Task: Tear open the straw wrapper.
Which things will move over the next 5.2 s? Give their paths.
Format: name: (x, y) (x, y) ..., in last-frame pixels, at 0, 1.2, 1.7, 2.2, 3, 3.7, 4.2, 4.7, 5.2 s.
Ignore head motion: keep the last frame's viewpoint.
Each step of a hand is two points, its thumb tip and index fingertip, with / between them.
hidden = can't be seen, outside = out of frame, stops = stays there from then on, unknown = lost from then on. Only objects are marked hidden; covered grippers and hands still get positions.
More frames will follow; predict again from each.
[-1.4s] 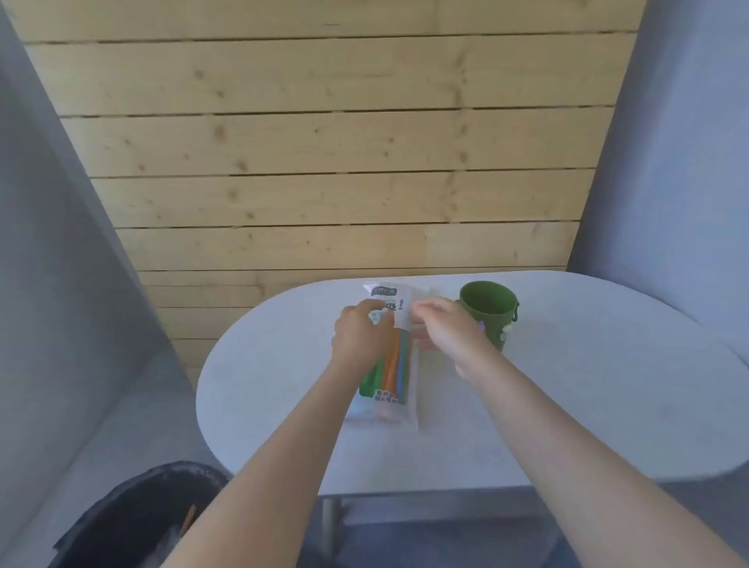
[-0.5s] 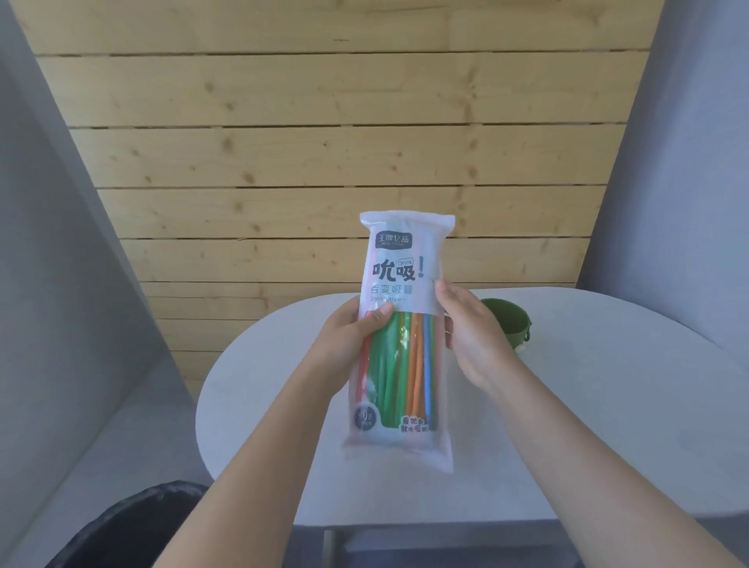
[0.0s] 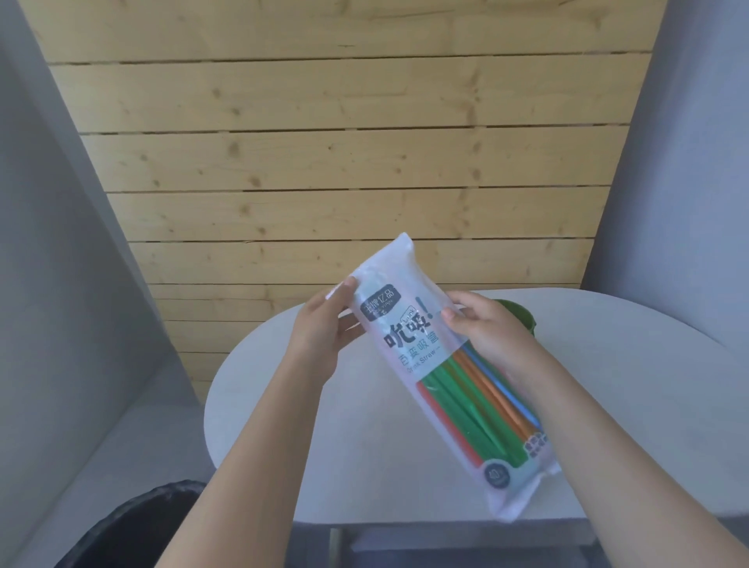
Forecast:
white plastic straw package: (448, 375) (455, 437) (349, 380) (423, 290) (370, 305) (419, 357) (358, 300) (364, 305) (365, 303)
left hand: (357, 279)/(368, 289) (393, 305)/(387, 311) (376, 225)/(374, 227) (376, 211)/(384, 212) (353, 286)/(355, 286) (318, 374)/(321, 378) (319, 309)/(321, 305) (361, 295)/(369, 299) (366, 304)/(368, 313)
right hand: (439, 304)/(427, 298) (401, 317)/(420, 309) (402, 255)/(408, 252) (414, 237)/(415, 221) (379, 297)/(364, 281) (363, 364)/(352, 349) (335, 309)/(329, 286) (361, 306)/(369, 302) (375, 305)/(377, 315)

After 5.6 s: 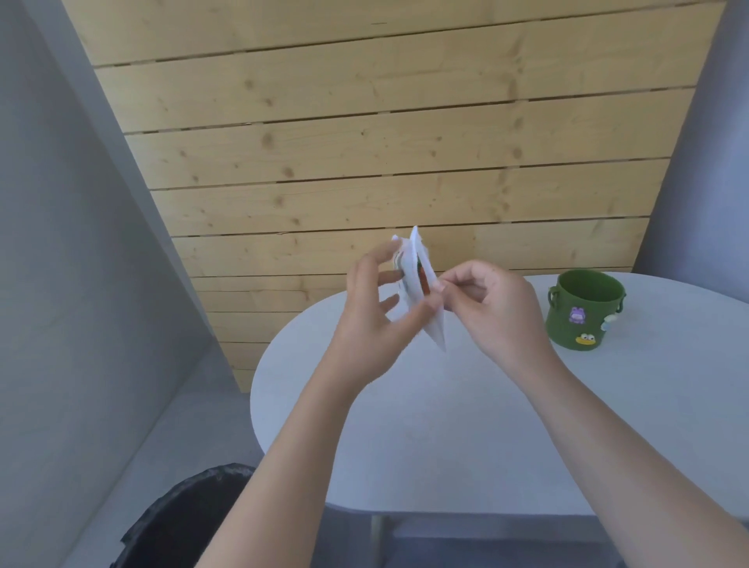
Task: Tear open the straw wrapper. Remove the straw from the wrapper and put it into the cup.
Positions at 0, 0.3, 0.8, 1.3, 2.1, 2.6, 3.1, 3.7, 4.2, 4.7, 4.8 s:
white plastic straw package: (418, 281) (444, 284) (471, 278) (481, 280) (393, 229) (376, 219) (350, 217) (354, 267) (391, 275) (365, 285) (359, 284)
bunch of mixed straws with a purple one: hidden hidden hidden hidden hidden (501, 305) (482, 302) (526, 276) (580, 271) (558, 268) (551, 268)
left hand: (441, 301)/(411, 245) (487, 358)/(439, 215) (510, 315)/(501, 243) (493, 279)/(478, 243) (447, 233)/(362, 234) (440, 226)/(341, 228) (417, 230)/(320, 245) (409, 245)/(367, 274) (445, 252)/(409, 277) (415, 263)/(384, 287) (409, 261)/(381, 284)
right hand: (438, 279)/(437, 288) (465, 274)/(464, 283) (524, 260)/(526, 254) (513, 264)/(522, 239) (493, 277)/(477, 275) (481, 302)/(484, 296) (489, 280)/(485, 303) (547, 239)/(542, 250) (645, 231)/(619, 233) (595, 222)/(577, 225) (586, 223)/(583, 223)

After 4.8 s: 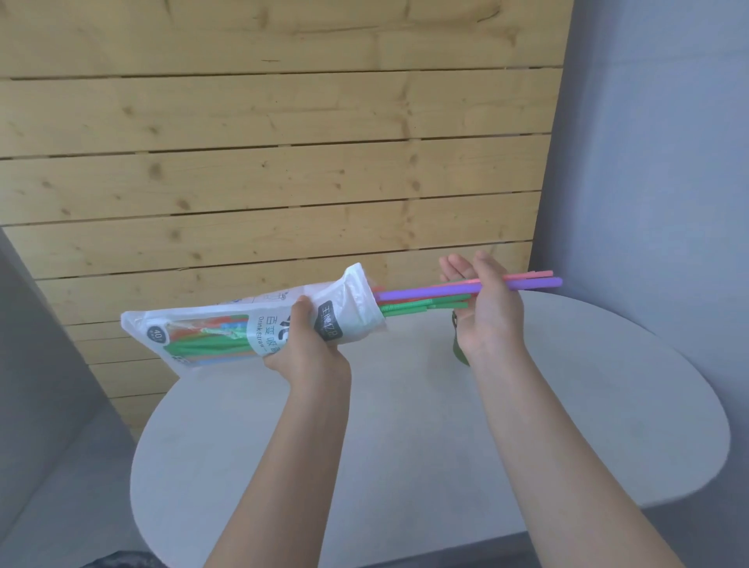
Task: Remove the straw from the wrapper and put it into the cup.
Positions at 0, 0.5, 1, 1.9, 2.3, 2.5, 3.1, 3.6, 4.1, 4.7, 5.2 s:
white plastic straw package: (258, 323) (262, 323) (254, 323) (286, 323) (287, 331) (285, 332) (298, 345) (300, 344) (300, 346) (303, 346) (306, 344)
bunch of mixed straws with a purple one: (445, 295) (439, 293) (428, 296) (438, 300) (476, 289) (505, 270) (595, 219) (633, 197) (655, 177) (563, 214) (524, 228)
thick pink straw: hidden hidden hidden hidden hidden hidden (422, 311) (492, 275) (379, 316) stops
left hand: (310, 296)/(285, 320) (316, 295)/(290, 321) (309, 294)/(282, 320) (331, 297)/(304, 323) (329, 302)/(306, 329) (328, 301)/(306, 332) (341, 313)/(316, 351) (343, 315)/(317, 352) (343, 319)/(315, 355) (344, 323)/(313, 358) (346, 322)/(315, 351)
right hand: (469, 252)/(468, 252) (461, 261)/(456, 254) (494, 264)/(480, 245) (447, 269)/(448, 271) (522, 251)/(523, 247) (560, 221)/(558, 220) (688, 137)/(685, 138) (727, 100)/(723, 101) (733, 74)/(726, 75) (605, 127)/(593, 135) (566, 148)/(557, 158)

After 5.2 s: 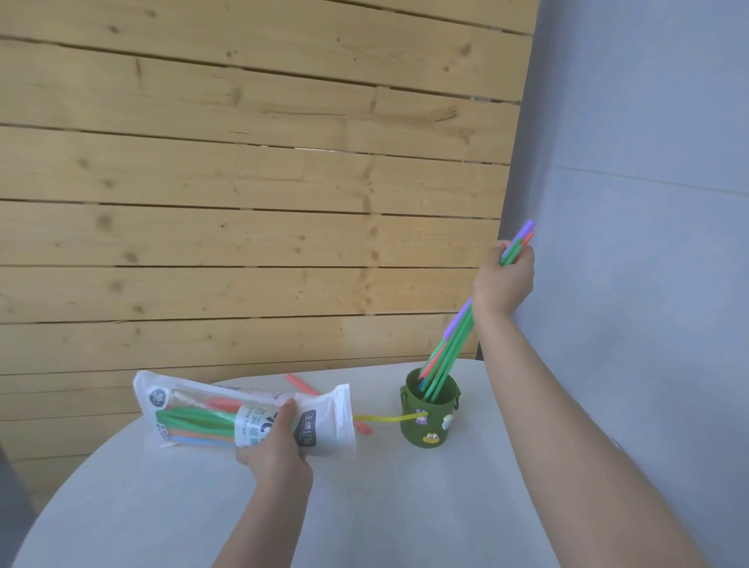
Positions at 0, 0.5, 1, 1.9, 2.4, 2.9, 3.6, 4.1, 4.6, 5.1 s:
white plastic straw package: (245, 418) (251, 418) (253, 416) (255, 415) (258, 414) (258, 413) (264, 416) (257, 427) (243, 424) (216, 422)
bunch of mixed straws with a purple one: (467, 319) (458, 329) (448, 330) (451, 343) (464, 349) (467, 349) (473, 366) stops
thin orange-red straw: hidden (475, 310) (461, 331) (457, 345) (478, 360) (481, 364) (560, 345) hidden (476, 352) (456, 401)
left hand: (289, 397)/(255, 423) (298, 399)/(262, 422) (298, 397)/(263, 422) (300, 396)/(265, 420) (302, 398)/(268, 421) (304, 398)/(269, 421) (311, 396)/(277, 418) (306, 407)/(270, 431) (293, 406)/(260, 425) (269, 401)/(238, 420)
right hand: (506, 247)/(500, 253) (461, 274)/(461, 281) (439, 279)/(448, 275) (436, 322)/(437, 333) (459, 308)/(458, 328) (466, 286)/(465, 292) (535, 261)/(522, 268) (655, 140)/(584, 168) (475, 274)/(445, 290) (461, 270)/(468, 253)

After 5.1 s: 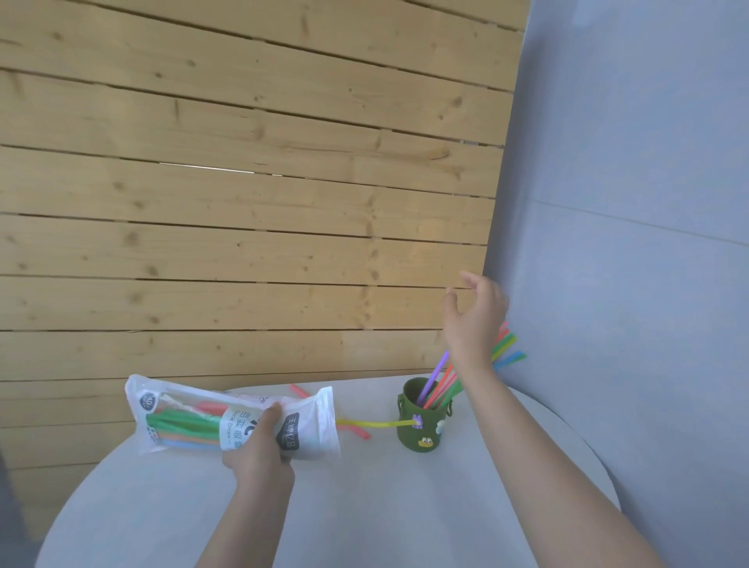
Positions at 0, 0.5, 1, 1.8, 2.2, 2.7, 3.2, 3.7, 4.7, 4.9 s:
white plastic straw package: (232, 423) (215, 423) (183, 432) (224, 424) (256, 419) (241, 410) (238, 412) (219, 383) (223, 375) (220, 395)
thick pink straw: (330, 411) (330, 411) (322, 409) (360, 387) (447, 361) (448, 372) (450, 383) (452, 394) stops
left hand: (282, 403)/(250, 422) (269, 404)/(240, 417) (231, 412)/(203, 429) (269, 410)/(248, 417) (298, 408)/(284, 412) (288, 396)/(275, 398) (286, 397)/(273, 398) (271, 376)/(239, 383) (283, 373)/(245, 378) (275, 381)/(252, 392)
right hand: (454, 288)/(460, 274) (423, 309)/(423, 303) (344, 417)/(343, 402) (390, 367)/(391, 357) (458, 325)/(460, 313) (440, 360)/(441, 337) (428, 365)/(430, 345) (376, 391)/(369, 404) (359, 380)/(353, 412) (359, 372)/(365, 398)

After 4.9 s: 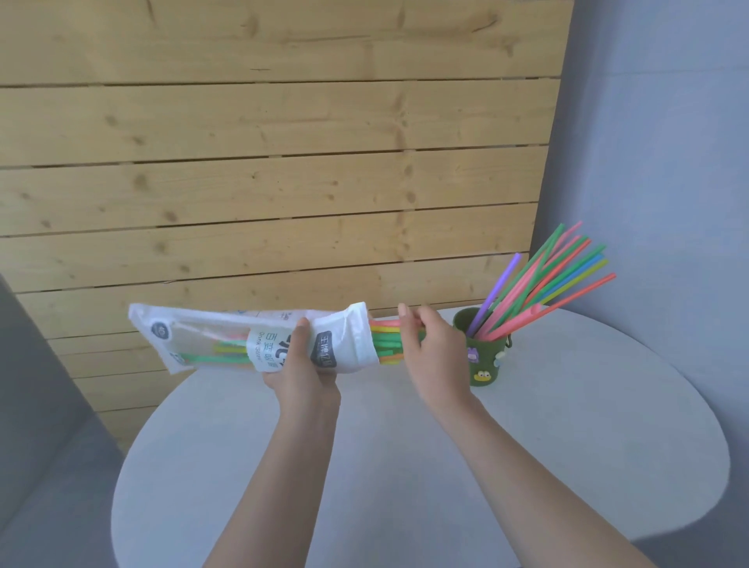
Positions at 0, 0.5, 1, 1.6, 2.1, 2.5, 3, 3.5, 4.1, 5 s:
white plastic straw package: (255, 338) (264, 350) (266, 351) (270, 346) (266, 351) (259, 363) (270, 353) (273, 352) (275, 350) (276, 341)
bunch of green and yellow straws: (394, 340) (405, 325) (413, 322) (452, 299) (520, 291) (605, 281) (596, 250) (517, 267) (509, 277) (547, 272)
left hand: (310, 320)/(289, 334) (312, 324)/(303, 321) (315, 325)/(305, 322) (312, 319)/(309, 312) (317, 327)/(313, 322) (313, 338)/(304, 335) (321, 331)/(313, 328) (322, 333)/(311, 328) (323, 332)/(312, 326) (324, 325)/(315, 315)
right hand: (403, 305)/(412, 333) (433, 279)/(436, 292) (408, 280)/(408, 279) (505, 236)/(497, 265) (634, 211)/(624, 252) (736, 201)/(711, 239) (687, 151)/(654, 191) (532, 191)/(531, 202) (524, 207)/(515, 213) (457, 252)/(442, 233)

